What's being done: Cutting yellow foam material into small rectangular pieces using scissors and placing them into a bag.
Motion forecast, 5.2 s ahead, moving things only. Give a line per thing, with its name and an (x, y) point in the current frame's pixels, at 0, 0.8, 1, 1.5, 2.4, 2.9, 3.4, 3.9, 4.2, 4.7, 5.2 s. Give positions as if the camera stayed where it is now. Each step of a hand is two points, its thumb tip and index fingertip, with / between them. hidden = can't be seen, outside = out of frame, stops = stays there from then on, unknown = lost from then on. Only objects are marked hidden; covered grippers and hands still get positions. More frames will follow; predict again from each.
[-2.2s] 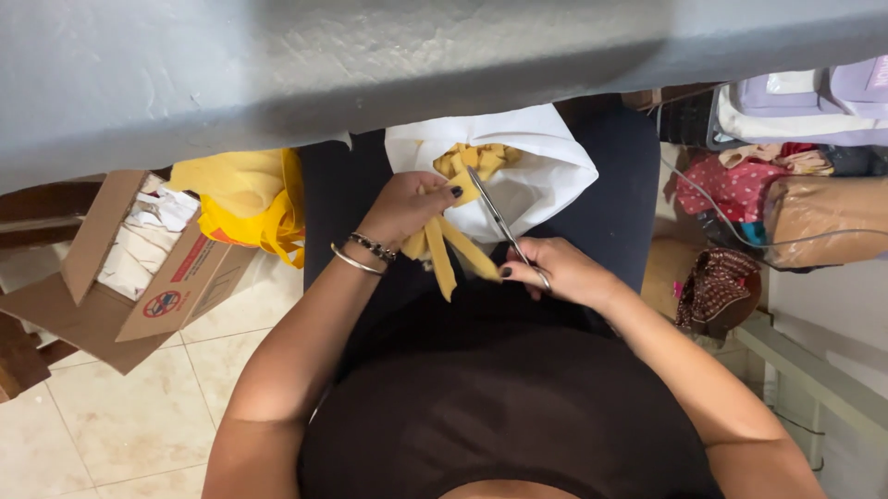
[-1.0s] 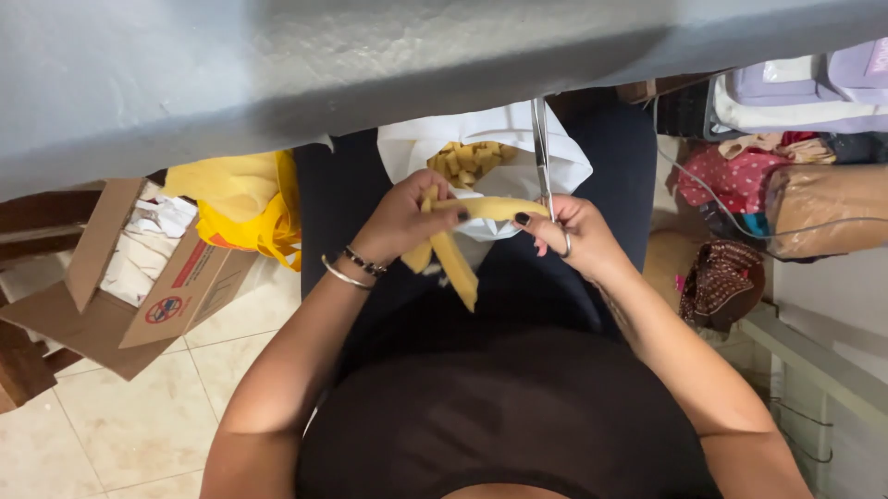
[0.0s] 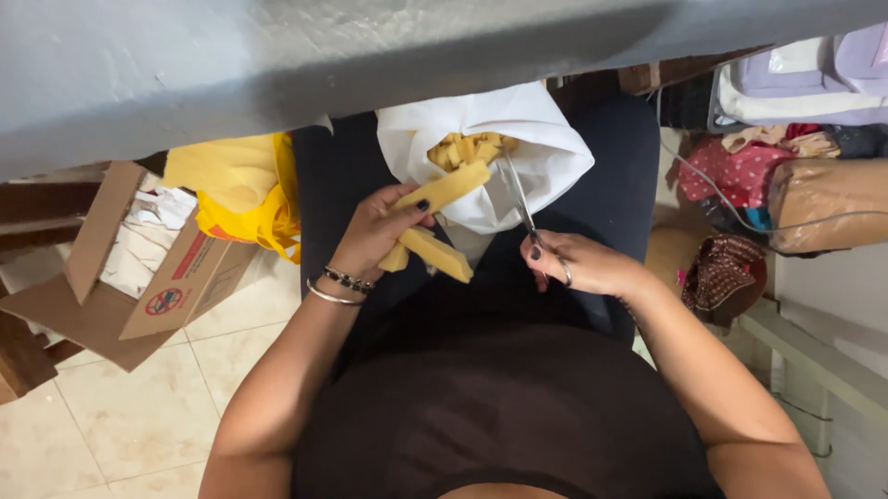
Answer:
metal scissors: (524, 213) (498, 216) (501, 214) (499, 214) (495, 220) (498, 219) (501, 229) (534, 193) (531, 177) (541, 210) (523, 217)
bunch of yellow foam strips: (425, 222) (436, 222) (432, 222) (433, 225) (434, 230) (442, 226) (441, 228) (454, 216) (458, 197) (429, 210) (432, 212)
left hand: (426, 210)/(425, 192) (448, 205)/(447, 193) (438, 196)/(442, 197) (450, 195)/(449, 208) (461, 205)/(463, 222) (471, 202)/(468, 216) (475, 219)/(462, 221) (484, 163)/(468, 172) (444, 144)/(447, 172) (426, 204)/(428, 200) (432, 208)/(435, 210)
right hand: (518, 257)/(530, 271) (494, 257)/(508, 264) (499, 258)/(517, 267) (495, 257)/(513, 267) (499, 268)/(509, 266) (501, 264)/(515, 266) (505, 274)/(520, 275) (530, 231)/(524, 244) (498, 230)/(501, 205) (544, 254)/(538, 264) (514, 259)/(526, 266)

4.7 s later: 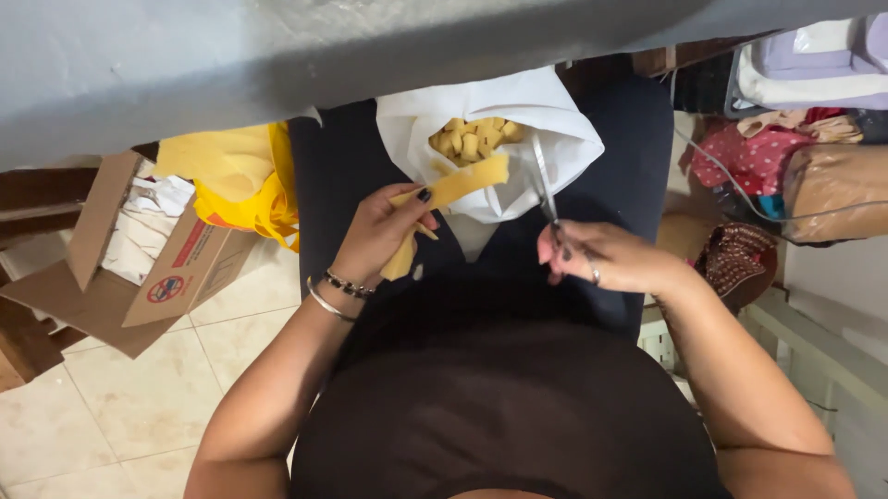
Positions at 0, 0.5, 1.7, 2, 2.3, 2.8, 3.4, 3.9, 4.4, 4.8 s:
metal scissors: (548, 202) (529, 208) (510, 217) (502, 212) (511, 210) (505, 211) (547, 186) (518, 210) (511, 212) (518, 211)
bunch of yellow foam strips: (430, 201) (433, 202) (437, 206) (452, 202) (444, 192) (453, 193) (460, 195) (470, 166) (482, 180) (463, 164)
left hand: (428, 195)/(429, 189) (433, 198)/(437, 200) (450, 187)/(455, 199) (466, 182)/(469, 193) (456, 179)/(464, 196) (474, 178)/(479, 196) (480, 163)/(469, 135) (445, 152)/(417, 166) (461, 176)/(442, 178) (448, 173)/(436, 165)
right hand: (549, 250)/(543, 258) (518, 252)/(531, 259) (503, 255)/(520, 263) (500, 258)/(519, 263) (510, 258)/(525, 265) (505, 259)/(521, 261) (541, 224)/(537, 236) (512, 261)/(521, 256) (507, 260)/(517, 260) (515, 258)/(528, 264)

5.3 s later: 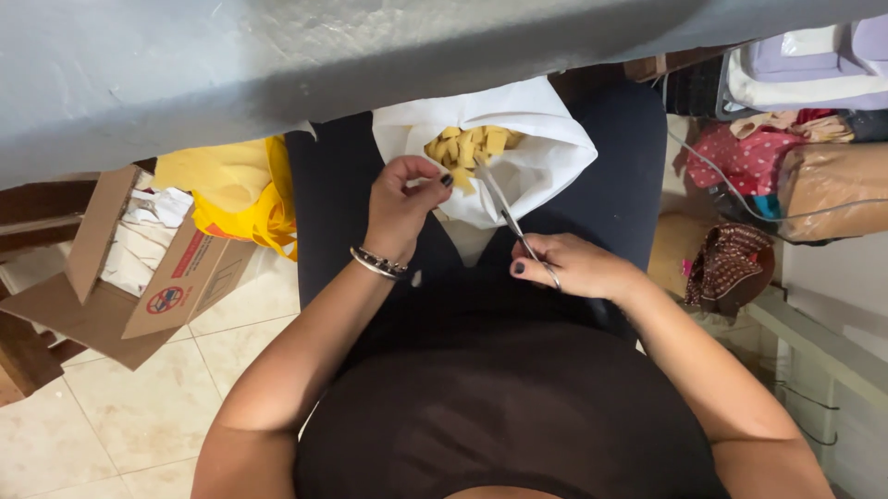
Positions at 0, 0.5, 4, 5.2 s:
metal scissors: (508, 216) (497, 216) (423, 374) (460, 251)
right hand: (506, 266)/(522, 271) (494, 258)/(505, 263) outside/(430, 372) (462, 315)/(488, 279)

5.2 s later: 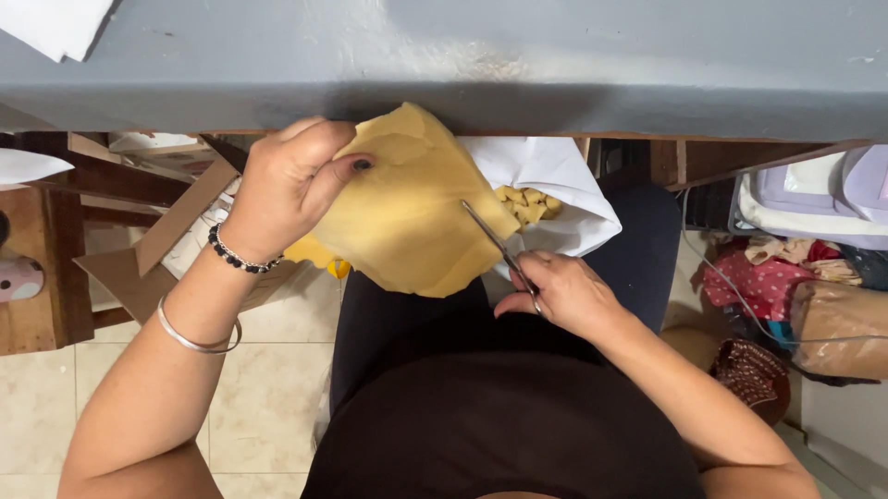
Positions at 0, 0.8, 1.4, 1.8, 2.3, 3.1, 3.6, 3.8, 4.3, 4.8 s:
metal scissors: (508, 258) (499, 246) (489, 218) (491, 221) (577, 237) (613, 186) (606, 211) (599, 211) (572, 248) (575, 243)
large yellow foam sheet: (402, 205) (411, 223) (414, 237) (409, 265) (407, 263) (137, 61) outside outside outside hidden
single yellow foam strip: hidden hidden hidden (493, 189) (506, 197) (554, 185) (554, 218) (551, 217) (522, 213) (508, 219)
left hand: (359, 155)/(359, 146) (385, 175)/(394, 167) (422, 193)/(413, 196) (451, 238)/(495, 147) (435, 235)/(496, 175) (80, 202)/(53, 110) outside outside (519, 254)/(507, 186) (475, 234)/(478, 218)
right hand: (498, 312)/(526, 286) (489, 324)/(511, 263) (476, 304)/(509, 245) (488, 285)/(530, 249) (528, 294)/(558, 236) (568, 229)/(576, 208) (571, 257)/(580, 236) (566, 256)/(574, 237) (543, 246)/(557, 241) (544, 267)/(558, 245)

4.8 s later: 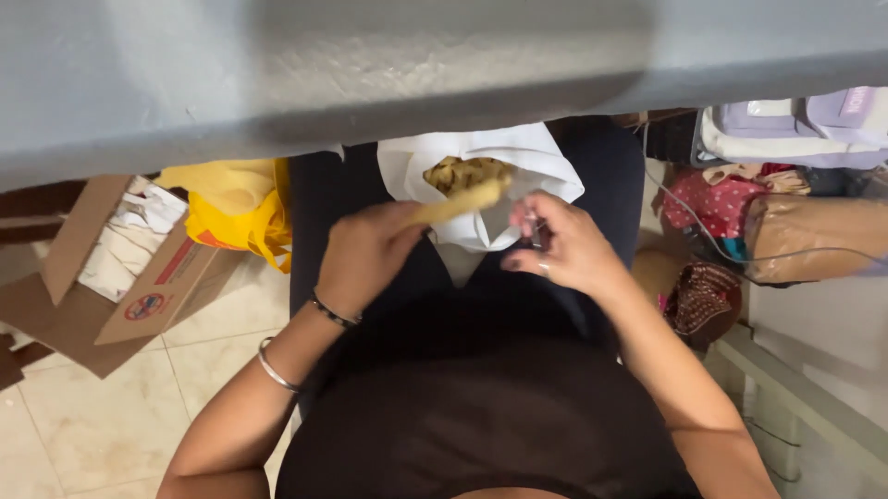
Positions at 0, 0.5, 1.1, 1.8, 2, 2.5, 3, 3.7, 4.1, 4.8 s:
metal scissors: (534, 227) (510, 229) (506, 239) (499, 232) (512, 228) (506, 229) (499, 236) (491, 232) stops
left hand: (422, 228)/(423, 208) (415, 237)/(418, 231) (419, 228)/(421, 229) (433, 226)/(434, 239) (434, 222)/(433, 236) (444, 212)/(443, 225) (452, 208)/(455, 212) (456, 209)/(445, 204) (451, 210)/(441, 191) (448, 202)/(439, 193)
right hand: (504, 260)/(517, 230) (508, 267)/(515, 276) (510, 275)/(518, 285) (495, 269)/(511, 279) (509, 264)/(522, 279) (505, 271)/(520, 281) (498, 280)/(512, 286) (484, 274)/(501, 278) (489, 280)/(502, 282) (484, 276)/(500, 281)

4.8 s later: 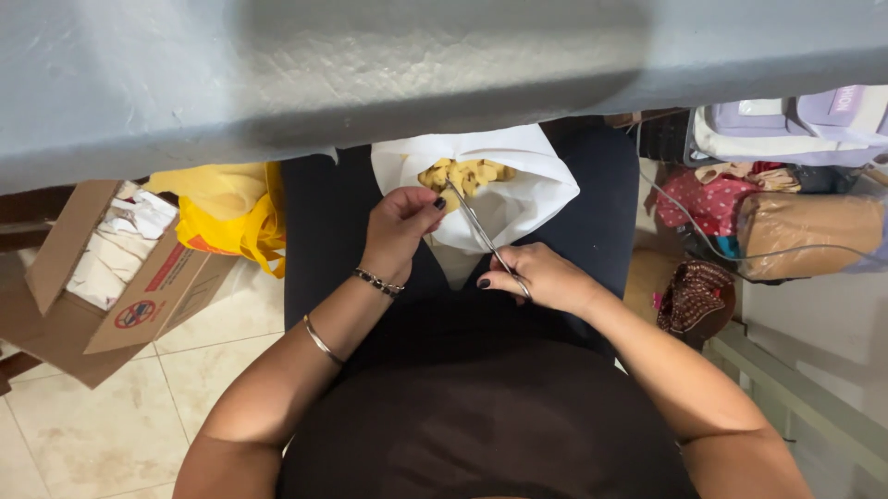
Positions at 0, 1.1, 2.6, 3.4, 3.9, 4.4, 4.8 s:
metal scissors: (484, 237) (537, 218) (542, 212) (432, 289) (397, 203) (402, 171) (327, 76)
left hand: (441, 205)/(432, 197) (449, 205)/(456, 189) (442, 268)/(421, 271) unknown
right hand: (479, 279)/(496, 284) (523, 267)/(529, 254) (521, 264)/(538, 257) (444, 389)/(432, 341) (358, 340)/(418, 266) (368, 323)/(430, 294) (298, 251)/(440, 281)

